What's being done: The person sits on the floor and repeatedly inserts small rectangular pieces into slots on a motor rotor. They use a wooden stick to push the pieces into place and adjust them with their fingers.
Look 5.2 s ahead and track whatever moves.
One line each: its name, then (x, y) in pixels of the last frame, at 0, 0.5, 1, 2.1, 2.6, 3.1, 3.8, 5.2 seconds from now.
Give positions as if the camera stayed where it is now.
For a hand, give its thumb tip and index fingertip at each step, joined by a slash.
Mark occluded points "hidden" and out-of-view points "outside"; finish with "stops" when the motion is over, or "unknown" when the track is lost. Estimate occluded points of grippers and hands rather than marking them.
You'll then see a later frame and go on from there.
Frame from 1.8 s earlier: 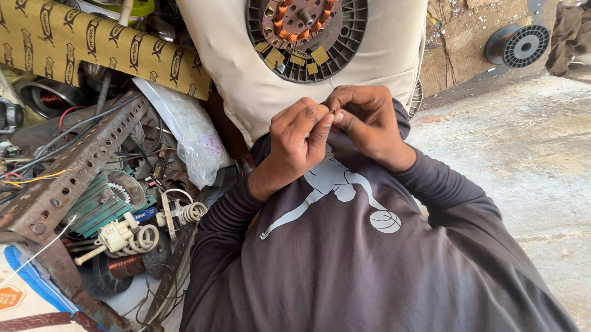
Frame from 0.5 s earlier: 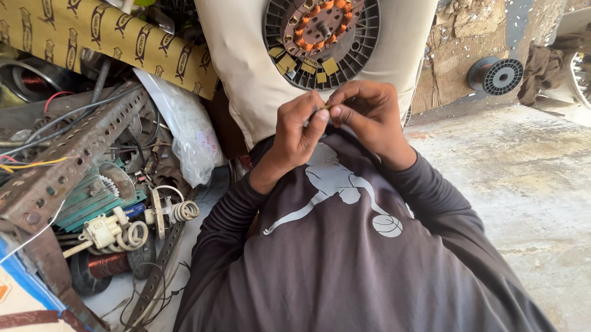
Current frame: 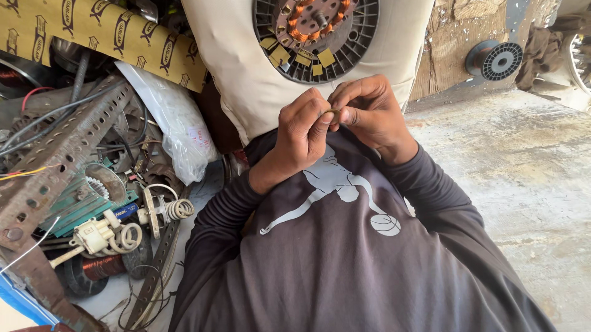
copper-wound motor rotor with shaft: (317, 17) (317, 17) (317, 17) (317, 17) (317, 17) (317, 17) (317, 17) outside
small yellow insulation paper piece: (334, 114) (334, 119) (331, 112) (325, 104) (329, 114) (319, 120) (313, 69) (315, 9)
left hand: (334, 110)/(330, 115) (335, 115)/(329, 120) (330, 109)/(325, 116) (325, 105)/(319, 98) (326, 115)/(321, 111) (320, 120)/(314, 123) (312, 73)/(304, 69) outside
right hand: (343, 116)/(339, 111) (338, 118)/(338, 117) (339, 112)/(336, 112) (334, 109)/(336, 106) (339, 113)/(340, 115) (333, 117)/(334, 119) (323, 76)/(321, 70) (326, 8)/outside

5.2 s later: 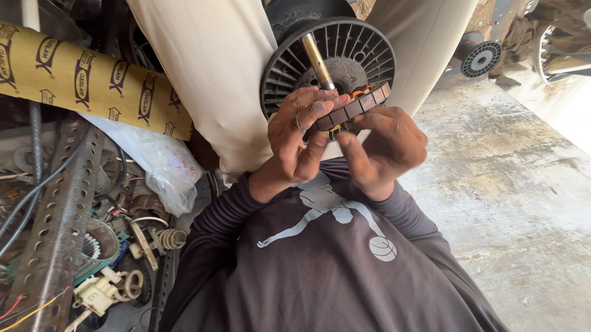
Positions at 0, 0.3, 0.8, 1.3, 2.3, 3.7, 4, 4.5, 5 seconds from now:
copper-wound motor rotor with shaft: (349, 106) (346, 104) (335, 111) (327, 124) (329, 126) (323, 118) (325, 119) (326, 125) (319, 109)
small yellow insulation paper piece: (335, 131) (346, 122) hidden hidden hidden hidden hidden hidden hidden
left hand: (326, 132)/(328, 96) (346, 127)/(322, 91) (334, 120)/(303, 102) (315, 140)/(292, 122) (322, 145)/(303, 126) (322, 127)/(294, 89) (323, 133)/(294, 105) (324, 139)/(288, 109) (322, 134)/(285, 126)
right hand: (347, 129)/(361, 119) (354, 117)/(359, 111) (342, 111)/(365, 89) (340, 137)/(339, 109) (338, 140)/(344, 114) (349, 109)/(357, 89) (348, 117)/(356, 90) (337, 139)/(356, 108) (306, 117)/(339, 106)

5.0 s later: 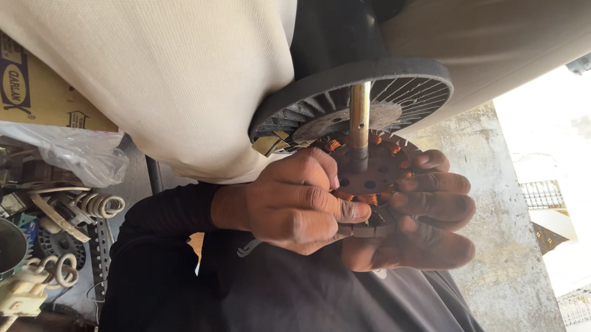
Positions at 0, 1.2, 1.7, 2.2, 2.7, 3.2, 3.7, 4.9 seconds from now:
copper-wound motor rotor with shaft: (365, 180) (373, 205) (368, 215) (372, 189) (373, 174) (378, 205) (385, 227) (381, 251)
left hand: (366, 225)/(328, 226) (374, 221)/(360, 200) (371, 226)/(363, 229) (373, 230)/(349, 239) (371, 217)/(348, 233) (375, 254)/(395, 214) (385, 230)/(401, 216) (369, 277)/(393, 256)
right hand: (372, 244)/(414, 230) (398, 215)/(432, 215) (394, 221)/(431, 218) (392, 230)/(419, 223) (399, 219)/(427, 217) (414, 218)/(449, 208) (394, 219)/(405, 241) (443, 233)/(445, 215)

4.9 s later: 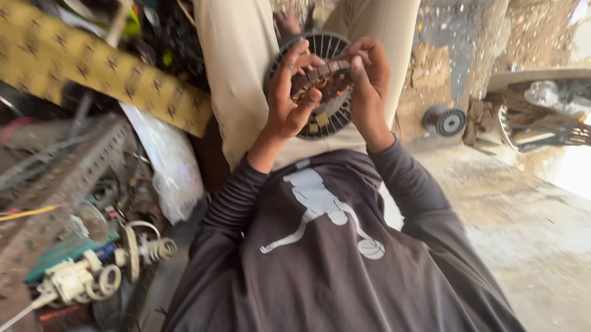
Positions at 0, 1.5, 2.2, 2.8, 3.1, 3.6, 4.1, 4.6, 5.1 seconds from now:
copper-wound motor rotor with shaft: (321, 81) (298, 77) stops
small yellow insulation paper piece: hidden hidden hidden (280, 104) (323, 134) (327, 131) (330, 139) (332, 144) (338, 144)
left hand: (319, 96)/(305, 44) (255, 78)/(251, 71) (280, 117)/(273, 111) (285, 118)/(282, 114) (318, 137)/(318, 131) (328, 132)/(324, 135) (330, 140)/(328, 139) (332, 141)/(330, 140) (337, 145)/(334, 141)
right hand: (354, 60)/(350, 54) (356, 82)/(356, 74) (324, 114)/(323, 110) (349, 114)/(350, 107) (327, 138)/(330, 131) (330, 130)/(332, 131) (337, 133)/(337, 135) (341, 140)/(337, 140) (344, 142)/(339, 143)

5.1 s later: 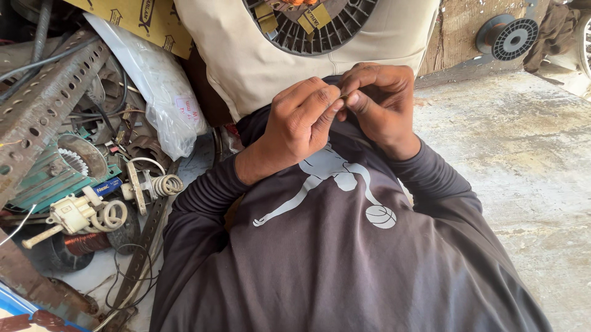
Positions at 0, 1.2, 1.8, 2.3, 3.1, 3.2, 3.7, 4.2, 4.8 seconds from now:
small yellow insulation paper piece: (343, 97) (344, 77) (342, 70) (340, 72) (342, 74) (344, 78) (349, 83) (352, 80) (345, 75)
left hand: (341, 98)/(337, 94) (343, 76)/(338, 77) (339, 70)/(332, 72) (341, 76)/(332, 73) (344, 74)/(336, 72) (344, 73)/(338, 74) (348, 76)/(344, 75) (356, 78)/(346, 78) (342, 70)/(336, 79)
right hand: (350, 95)/(346, 93) (348, 78)/(343, 83) (338, 79)/(342, 75) (344, 70)/(347, 69) (349, 75)/(351, 71) (357, 75)/(352, 72) (353, 80)/(349, 78) (353, 73)/(351, 77) (348, 73)/(346, 75)

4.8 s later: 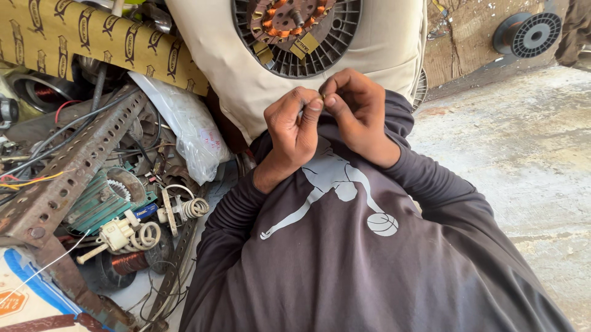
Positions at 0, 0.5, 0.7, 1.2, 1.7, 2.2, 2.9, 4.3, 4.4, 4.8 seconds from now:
copper-wound motor rotor with shaft: (294, 17) (294, 17) (294, 17) (294, 17) (294, 17) (294, 17) (294, 17) outside outside outside
small yellow insulation paper piece: (322, 96) (323, 96) (323, 96) (323, 95) (325, 106) (321, 101) (320, 103) outside outside outside
left hand: (316, 93)/(315, 101) (308, 93)/(315, 98) (314, 99)/(313, 98) (313, 98)/(314, 97) (323, 105)/(315, 92) (315, 103)/(313, 98) (314, 107)/(307, 107) outside outside outside
right hand: (326, 94)/(326, 95) (328, 96)/(331, 96) (329, 98)/(333, 98) (327, 100)/(330, 99) (328, 109)/(328, 88) (331, 98)/(334, 100) (328, 102)/(336, 104) outside outside outside

